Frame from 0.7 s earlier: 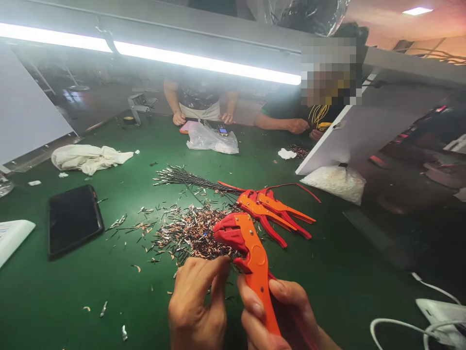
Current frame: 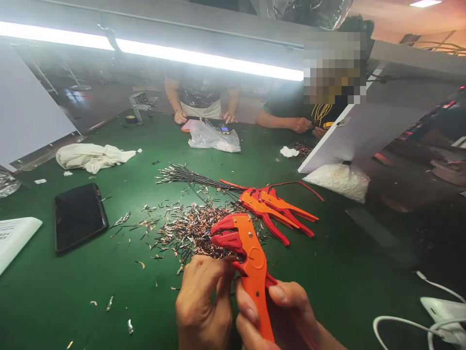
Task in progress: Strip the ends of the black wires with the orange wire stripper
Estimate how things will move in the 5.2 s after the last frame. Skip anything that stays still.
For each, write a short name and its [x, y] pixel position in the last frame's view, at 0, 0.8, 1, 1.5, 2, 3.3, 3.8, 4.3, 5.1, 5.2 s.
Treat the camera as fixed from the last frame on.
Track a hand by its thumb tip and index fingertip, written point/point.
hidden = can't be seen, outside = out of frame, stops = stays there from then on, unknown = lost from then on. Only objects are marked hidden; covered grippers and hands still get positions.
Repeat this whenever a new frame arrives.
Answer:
orange and red wire stripper: [253, 262] [251, 258] [248, 258] [242, 254] [251, 242] [271, 263] [278, 261] [277, 265] stops
short black wire: [236, 260] [230, 260] [227, 259] [216, 253] [206, 247] [205, 248] [208, 253] [207, 256] [210, 260] [211, 262]
left hand: [225, 274]/[237, 271] [226, 270]/[235, 282] [224, 268]/[231, 277] [223, 270]/[231, 269] [207, 256]/[210, 248] [201, 249]/[202, 254] [201, 252]/[206, 262] [199, 256]/[205, 269] [199, 262]/[207, 270] [199, 263]/[207, 273]
right hand: [271, 285]/[256, 317] [260, 270]/[251, 307] [257, 269]/[250, 305] [245, 260]/[241, 285] [258, 269]/[235, 269] [293, 317]/[251, 292] [305, 307]/[260, 293] [307, 312]/[264, 306] [300, 311]/[265, 301] [304, 319]/[270, 310]

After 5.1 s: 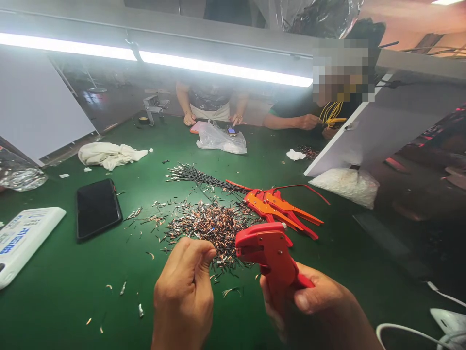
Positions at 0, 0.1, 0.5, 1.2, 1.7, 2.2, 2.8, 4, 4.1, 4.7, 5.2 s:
orange and red wire stripper: [277, 262] [278, 264] [272, 259] [260, 255] [259, 256] [260, 257] [263, 259] [268, 264] [268, 263] [269, 266] [268, 268]
short black wire: [217, 252] [218, 253] [216, 251] [217, 245] [217, 247] [211, 243] [212, 246] [214, 252] [213, 252] [212, 254] [217, 255]
left hand: [207, 252]/[214, 261] [207, 253]/[214, 263] [208, 251]/[214, 260] [212, 247]/[217, 255] [210, 248]/[215, 259] [205, 249]/[209, 249] [203, 251]/[210, 252] [201, 258]/[213, 257] [199, 259]/[212, 257] [198, 260]/[210, 256] [201, 259]/[214, 261]
right hand: [300, 304]/[268, 294] [304, 311]/[272, 302] [291, 302]/[270, 302] [269, 285]/[265, 296] [270, 290]/[263, 299] [281, 298]/[252, 295] [289, 296]/[258, 302] [284, 292]/[263, 308] [284, 291]/[263, 307] [289, 297]/[262, 310] [287, 295]/[262, 312]

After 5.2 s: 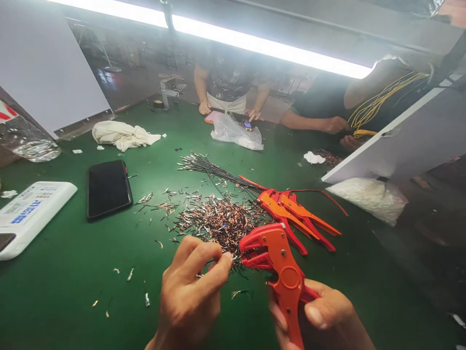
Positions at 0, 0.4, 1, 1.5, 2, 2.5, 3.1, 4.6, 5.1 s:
orange and red wire stripper: [288, 277] [283, 275] [271, 258] [293, 252] [253, 257] stops
short black wire: [235, 257] [228, 250] [227, 244] [211, 239] [221, 243] [250, 261] [251, 265] [248, 254] [233, 242]
left hand: [217, 259]/[233, 264] [213, 256]/[224, 254] [214, 251]/[224, 248] [208, 243]/[212, 251] [217, 246]/[222, 253] [239, 270]/[250, 278] [237, 269]/[244, 283] [238, 261]/[244, 263] [232, 254]/[232, 255]
right hand: [310, 311]/[279, 325] [297, 313]/[280, 323] [273, 287]/[277, 308] [282, 285]/[266, 271] [248, 272]/[261, 254] [264, 262]/[256, 260] [265, 258]/[259, 264] [259, 255]/[254, 256] [258, 272]/[264, 237]

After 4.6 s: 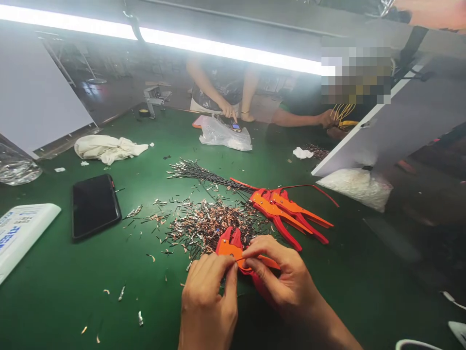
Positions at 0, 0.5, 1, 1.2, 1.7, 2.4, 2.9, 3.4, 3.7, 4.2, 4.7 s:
orange and red wire stripper: [245, 261] [245, 261] [249, 257] [266, 252] [266, 244] [248, 253] [246, 254] [252, 257] [254, 257] [257, 267] [259, 273]
short black wire: [240, 259] [224, 249] [215, 253] [220, 256] [216, 254] [224, 254] [224, 253] [222, 253] [214, 250] [212, 246] [217, 249]
left hand: [231, 267]/[236, 268] [223, 261]/[224, 262] [218, 260]/[213, 260] [219, 266]/[217, 264] [213, 264]/[213, 260] [224, 264]/[221, 258] [225, 265]/[222, 259] [218, 263]/[216, 259] [211, 262]/[209, 259] [207, 263]/[207, 261] [210, 264]/[213, 259]
right hand: [250, 259]/[245, 261] [253, 276]/[257, 239] [272, 294]/[268, 263] [286, 285]/[277, 279] [273, 290]/[249, 271] [262, 316]/[233, 293] [261, 313]/[232, 294] [274, 314]/[238, 305] [280, 314]/[245, 315] [290, 343]/[251, 326] [291, 344]/[245, 327]

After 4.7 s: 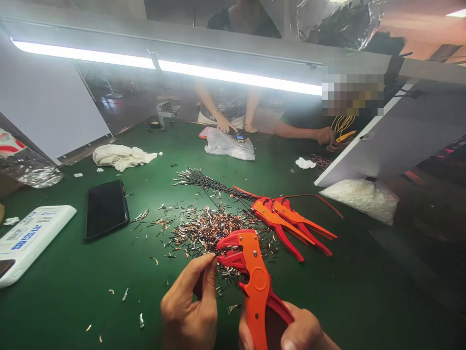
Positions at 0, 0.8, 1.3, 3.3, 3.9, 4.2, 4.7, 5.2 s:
orange and red wire stripper: [258, 280] [254, 280] [266, 259] [259, 260] [268, 256] [273, 250] stops
short black wire: [218, 253] [216, 252] [214, 260] hidden hidden [245, 271] [243, 267] [238, 271]
right hand: outside/[244, 333] outside/[241, 315] [275, 325]/[238, 292] [266, 322]/[238, 294] [277, 308]/[245, 287] [280, 300]/[253, 282] stops

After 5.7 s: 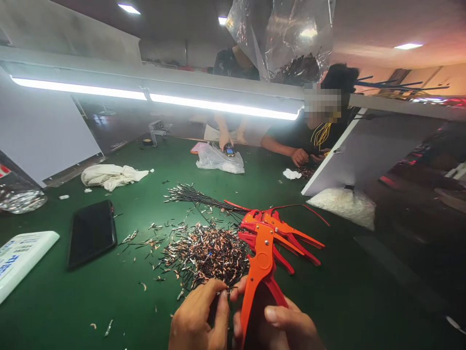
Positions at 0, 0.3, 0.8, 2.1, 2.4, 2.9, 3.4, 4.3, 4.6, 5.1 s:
orange and red wire stripper: [263, 262] [265, 264] [252, 274] [246, 295] [246, 296] [256, 281] [244, 297] [247, 295] [246, 289] [258, 272]
short black wire: [229, 289] [228, 288] [210, 278] [209, 274] [210, 273] [196, 274] [224, 285] [230, 289] [231, 289] [241, 285]
left hand: [221, 292]/[227, 297] [219, 291]/[226, 295] [203, 288]/[206, 284] [210, 280]/[209, 281] [214, 281]/[213, 283] [190, 289]/[195, 282] [214, 295]/[219, 289] [224, 302]/[231, 298] [225, 300]/[232, 299] [230, 299]/[239, 290]
right hand: [271, 314]/[241, 297] [272, 317]/[243, 296] [269, 331]/[237, 315] outside outside outside/[236, 329] outside/[227, 349] [244, 324]/outside [246, 315]/[244, 349] [261, 312]/[241, 284]

